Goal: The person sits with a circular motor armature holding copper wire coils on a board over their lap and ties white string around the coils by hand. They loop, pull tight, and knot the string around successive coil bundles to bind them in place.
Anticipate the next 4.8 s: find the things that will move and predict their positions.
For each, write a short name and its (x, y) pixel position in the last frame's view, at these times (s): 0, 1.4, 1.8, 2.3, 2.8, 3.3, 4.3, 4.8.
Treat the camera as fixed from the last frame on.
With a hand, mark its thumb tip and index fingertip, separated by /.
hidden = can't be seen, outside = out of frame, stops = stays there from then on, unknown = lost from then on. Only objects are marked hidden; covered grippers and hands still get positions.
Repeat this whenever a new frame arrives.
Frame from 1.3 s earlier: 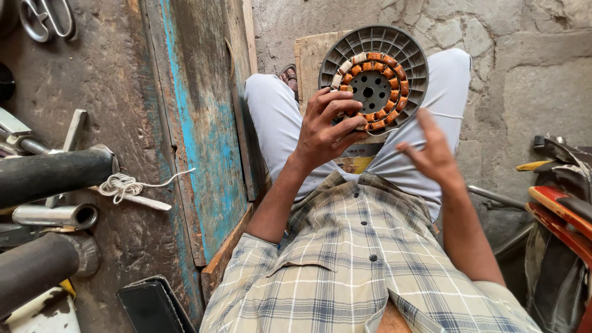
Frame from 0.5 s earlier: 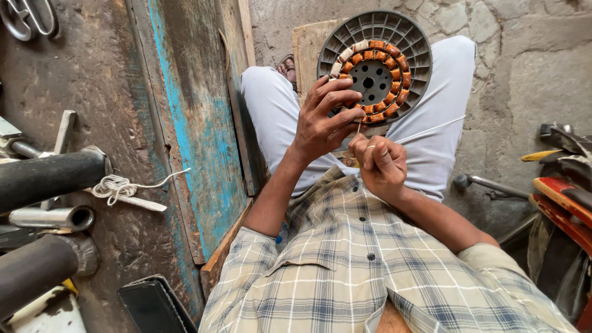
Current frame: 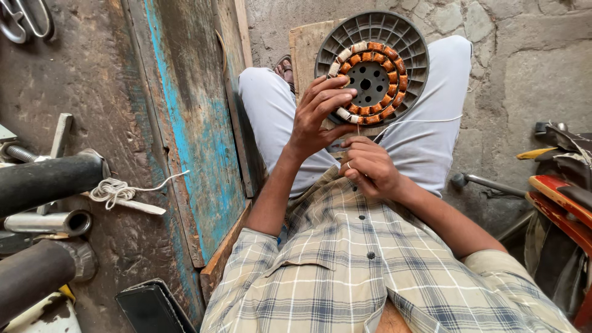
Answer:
long white binding string: (377, 137) (370, 150) (375, 142) (356, 109) (340, 107) (345, 120) (362, 142) (369, 124)
left hand: (360, 130)/(351, 97) (347, 153)/(353, 155) (350, 138)/(339, 116) (272, 99)/(254, 86) (250, 96)/(252, 96) (265, 107)/(276, 113) (363, 161)/(365, 149) (355, 149)/(349, 121)
right hand: (343, 173)/(346, 172) (395, 154)/(402, 151) (391, 146)/(396, 139) (406, 128)/(412, 124) (409, 120)/(414, 116) (395, 129)/(400, 125) (376, 153)/(380, 143) (377, 148)/(381, 141)

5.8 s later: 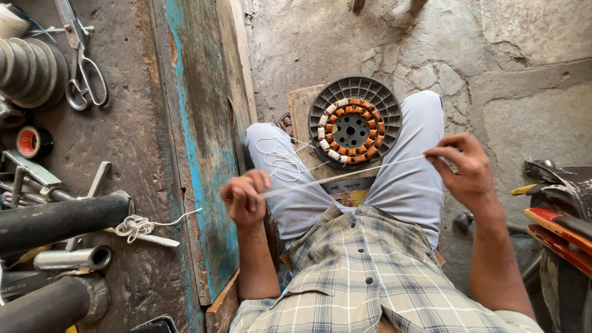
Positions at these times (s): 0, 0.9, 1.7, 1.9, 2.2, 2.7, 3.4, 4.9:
long white binding string: (338, 177) (350, 175) (352, 170) (355, 172) stops
left hand: (233, 193)/(255, 198) (348, 189)/(344, 169) (332, 183)/(330, 181) (330, 181)/(326, 179) (347, 188)/(343, 184) (352, 179)/(349, 174) (354, 174)/(346, 170) (354, 175)/(356, 168)
right hand: (430, 158)/(431, 151) (369, 187)/(366, 174) (405, 172)/(405, 164) (423, 157)/(424, 151) (371, 187)/(370, 170) (373, 171)/(379, 163) (375, 157)/(382, 160) (359, 155)/(364, 147)

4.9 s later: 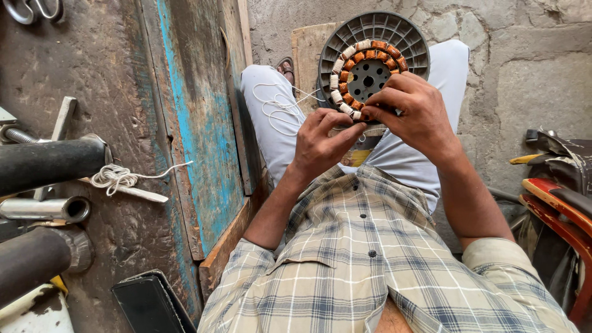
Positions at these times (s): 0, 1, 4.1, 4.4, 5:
long white binding string: (360, 134) (351, 138) (382, 121) (421, 124) (343, 122)
left hand: (357, 133)/(360, 126) (362, 151)/(359, 144) (358, 147)/(364, 145) (350, 143)/(359, 138) (336, 110)/(346, 102)
right hand: (365, 111)/(373, 102) (340, 200)/(334, 185) (445, 118)/(448, 109) (532, 77)/(550, 75) (344, 141)/(345, 136)

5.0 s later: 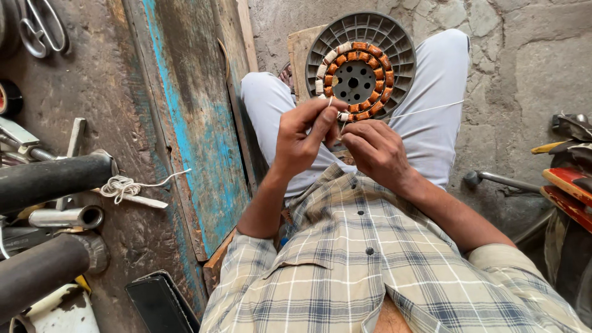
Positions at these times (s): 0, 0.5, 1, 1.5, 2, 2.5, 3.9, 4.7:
long white binding string: (341, 122) (351, 103) (357, 91) (359, 98) (359, 100) (360, 97) (420, 101) (395, 139)
left hand: (331, 111)/(342, 102) (335, 111)/(337, 103) (355, 129)/(348, 117) (356, 130)/(350, 121) (354, 125)/(350, 119) (356, 129)/(356, 120) (363, 132)/(354, 118) (363, 125)/(359, 116)
right hand: (346, 141)/(345, 136) (357, 141)/(355, 132) (361, 104)/(365, 106) (358, 102)/(367, 105) (366, 101)/(371, 100) (365, 97)/(367, 102) (445, 111)/(493, 57) (380, 148)/(372, 171)

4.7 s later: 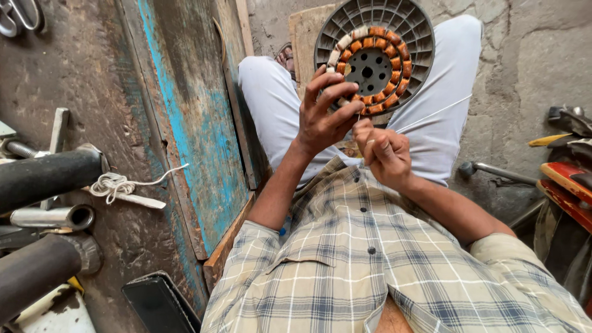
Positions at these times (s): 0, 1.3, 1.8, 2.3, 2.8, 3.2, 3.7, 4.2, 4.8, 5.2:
long white binding string: (398, 130) (364, 142) (408, 156) (386, 147) (374, 141) (350, 105) (346, 110) (354, 119) (338, 118) (345, 106)
left hand: (364, 114)/(360, 106) (363, 121)/(355, 105) (358, 156)/(356, 156) (373, 172)/(373, 150) (367, 172)/(363, 132) (260, 98)/(265, 95) (274, 108)/(288, 116) (346, 144)/(344, 139) (345, 157)/(347, 141) (264, 100)/(249, 85)
right hand: (383, 140)/(372, 162) (357, 176)/(352, 159) (514, 169)/(482, 162) (377, 164)/(380, 152) (373, 164)/(378, 151) (432, 109)/(443, 103) (412, 116)/(422, 109) (365, 145)/(372, 135) (357, 152)/(361, 140) (385, 132)/(393, 125)

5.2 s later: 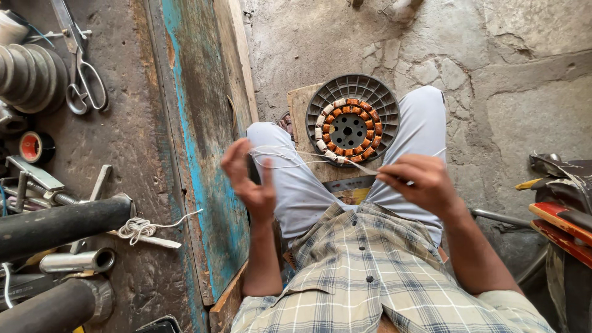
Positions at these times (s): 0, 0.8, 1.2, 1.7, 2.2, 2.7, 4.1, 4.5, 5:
long white binding string: (338, 160) (346, 167) (352, 149) (346, 177) (347, 177) (355, 191) (322, 166) (300, 158) (289, 157)
left hand: (268, 158)/(256, 146) (348, 201)/(340, 166) (246, 148)/(246, 145) (326, 179)/(334, 181) (304, 201)/(312, 197) (347, 196)/(346, 174) (353, 193)/(352, 188) (341, 177)/(340, 174) (341, 173)/(327, 166)
right hand: (375, 180)/(381, 174) (359, 192)/(364, 183) (408, 149)/(414, 145) (382, 179)/(382, 172) (438, 136)/(441, 129) (369, 196)/(363, 189) (367, 170)/(369, 161) (375, 169)/(380, 162) (371, 159)/(379, 159)

